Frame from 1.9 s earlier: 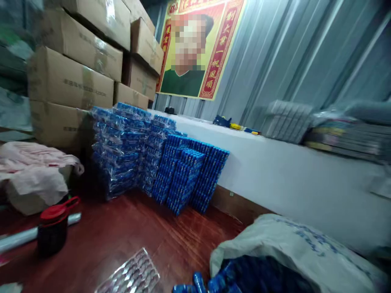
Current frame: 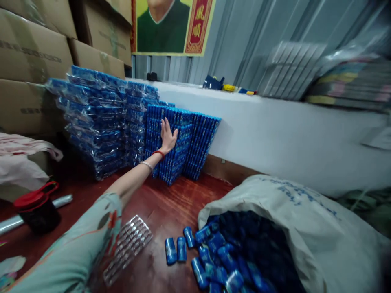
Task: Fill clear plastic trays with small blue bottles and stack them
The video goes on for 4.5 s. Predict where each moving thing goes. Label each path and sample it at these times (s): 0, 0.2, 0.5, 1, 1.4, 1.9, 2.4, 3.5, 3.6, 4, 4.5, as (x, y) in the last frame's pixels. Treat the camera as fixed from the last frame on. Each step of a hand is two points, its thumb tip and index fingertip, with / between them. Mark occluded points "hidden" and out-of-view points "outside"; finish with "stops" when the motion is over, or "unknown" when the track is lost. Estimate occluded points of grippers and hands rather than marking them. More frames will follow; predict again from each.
clear plastic tray: (128, 248) (128, 248) (129, 256) (125, 254) (125, 254) (127, 255) (107, 274) outside outside outside outside
small blue bottle: hidden hidden hidden hidden hidden hidden hidden (160, 276) (150, 292) outside outside
small blue bottle: (170, 251) (170, 251) (170, 251) (170, 251) (170, 251) (170, 251) (149, 255) stops
left hand: (178, 131)/(168, 119) (164, 197)/(166, 182) (134, 267)/(141, 233) (208, 247)/(206, 230) (194, 271)/(198, 257) (128, 258)/(135, 245) outside/(105, 288) outside outside outside outside

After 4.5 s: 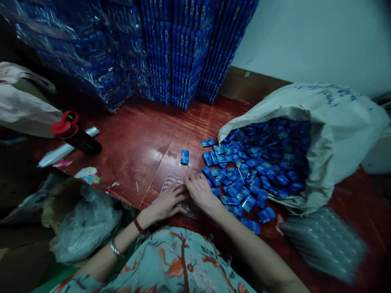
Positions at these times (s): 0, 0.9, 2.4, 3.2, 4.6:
clear plastic tray: (180, 195) (181, 191) (181, 190) (184, 182) (184, 182)
small blue bottle: (193, 181) (197, 178) (196, 171) stops
small blue bottle: (185, 157) (180, 175) (185, 170) stops
small blue bottle: hidden hidden hidden (246, 183) (189, 174)
left hand: (186, 206)/(189, 194) (173, 170)/(176, 168) (189, 202)/(192, 195) (210, 172)/(214, 171) (173, 175)/(179, 173)
right hand: (189, 184)/(185, 181) (195, 185)/(193, 174) (205, 182)/(206, 175) (244, 185)/(250, 181) (189, 179)/(184, 172)

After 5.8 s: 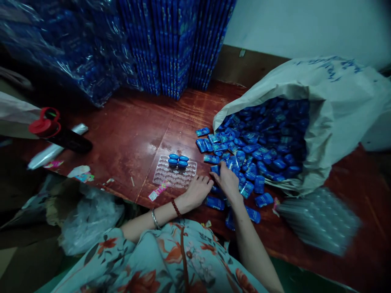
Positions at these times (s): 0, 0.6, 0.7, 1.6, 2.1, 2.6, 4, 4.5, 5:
clear plastic tray: (175, 173) (175, 173) (175, 173) (175, 173) (175, 173) (175, 173) (184, 173) (185, 169) (185, 169)
small blue bottle: (216, 170) (193, 170) (188, 168) stops
small blue bottle: hidden (170, 167) (166, 165) (174, 164) (179, 164) stops
small blue bottle: hidden hidden hidden (210, 158) (209, 158) (213, 168) (190, 170) stops
small blue bottle: hidden hidden hidden (200, 145) (201, 144) (196, 141) hidden (179, 168) (179, 168)
small blue bottle: hidden hidden hidden hidden hidden hidden hidden (215, 172) (185, 178)
small blue bottle: hidden hidden hidden hidden hidden hidden (204, 146) (205, 149) (160, 145)
left hand: (204, 188)/(210, 183) (162, 171)/(168, 166) (163, 172)/(169, 167) (167, 172)/(176, 168) (198, 141)/(195, 140) (198, 137)/(195, 136) (180, 171)/(185, 163) (204, 147)/(207, 149) (160, 147)/(162, 144)
right hand: (212, 171)/(217, 166) (194, 173)/(195, 167) (190, 172)/(189, 166) (177, 172)/(172, 169) (213, 163)/(212, 155) (215, 169)/(216, 164) (210, 172)/(208, 166) (215, 174)/(218, 172) (192, 182)/(187, 177)

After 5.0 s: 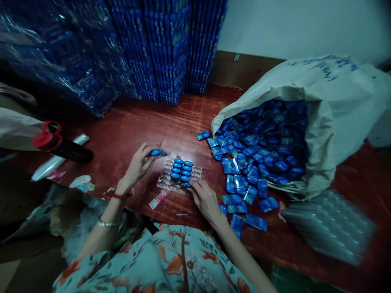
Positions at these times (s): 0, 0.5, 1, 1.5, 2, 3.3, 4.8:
small blue bottle: (185, 185) (182, 185) (185, 184) (187, 180) (189, 176) stops
small blue bottle: (158, 153) (173, 184) (176, 182) (179, 179) (179, 174) stops
small blue bottle: hidden hidden hidden (232, 200) (226, 193) (188, 184) hidden
small blue bottle: hidden hidden hidden hidden (225, 210) (174, 179) (178, 180)
left hand: (158, 154)/(160, 152) (169, 186)/(175, 182) (170, 184)/(177, 183) (171, 184)/(181, 177) (213, 218)/(222, 212) (171, 183)/(174, 179) (169, 184)/(179, 183)
right hand: (191, 189)/(187, 184) (184, 188)/(179, 186) (187, 189)/(182, 181) (194, 188)/(187, 178) (233, 198)/(229, 189) (192, 187)/(189, 184) (185, 187)/(182, 188)

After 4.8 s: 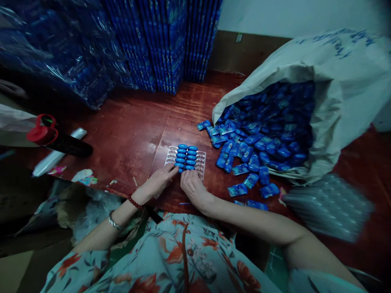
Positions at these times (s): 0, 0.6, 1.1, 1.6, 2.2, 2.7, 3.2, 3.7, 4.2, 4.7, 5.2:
small blue bottle: hidden hidden hidden hidden (230, 159) (209, 157) (208, 148) (202, 144) (202, 147) (202, 150) (202, 150)
small blue bottle: hidden hidden hidden hidden (214, 186) (156, 153) (170, 144) (171, 145) stops
small blue bottle: hidden hidden hidden (204, 125) (204, 125) (204, 125) (204, 125) (204, 125) (204, 125) (198, 121) (192, 117)
left hand: (172, 174)/(181, 173) (178, 175)/(184, 176) (188, 157)/(186, 143) (221, 174)/(227, 162) (213, 191)/(221, 186) (156, 152)/(156, 150) (169, 146)/(173, 144) (169, 145)/(173, 148) (173, 147)/(178, 148) unknown
right hand: (187, 176)/(185, 178) (188, 179)/(183, 164) (185, 169)/(190, 151) (229, 170)/(229, 158) (231, 162)/(232, 158) (212, 150)/(210, 150) (212, 150)/(213, 150) (206, 146)/(204, 146) (203, 150)/(200, 149) (220, 129)/(220, 123) (213, 137)/(218, 135)

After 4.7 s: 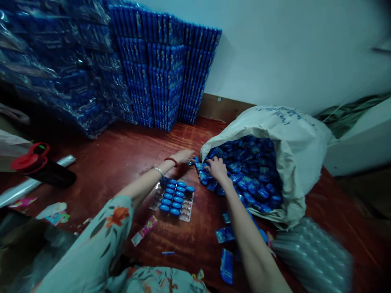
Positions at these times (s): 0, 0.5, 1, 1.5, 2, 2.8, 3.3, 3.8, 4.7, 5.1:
small blue bottle: hidden (201, 171) (217, 189) (193, 198) (188, 191) stops
small blue bottle: (188, 157) (183, 153) (152, 185) (160, 185) hidden hidden (161, 186) stops
small blue bottle: hidden hidden hidden hidden hidden (201, 187) (204, 202) (190, 198) (188, 197) (188, 196)
small blue bottle: hidden hidden (197, 169) (197, 169) (197, 169) (197, 169) (189, 163) (141, 191) (160, 191) (159, 191)
right hand: (206, 167)/(207, 161) (201, 174)/(205, 172) (219, 193)/(223, 187) (197, 203)/(197, 199) (190, 193)/(183, 192) (203, 187)/(206, 185) (207, 203)/(208, 200) (195, 202)/(188, 198) (191, 203)/(189, 194) (206, 195)/(209, 193)

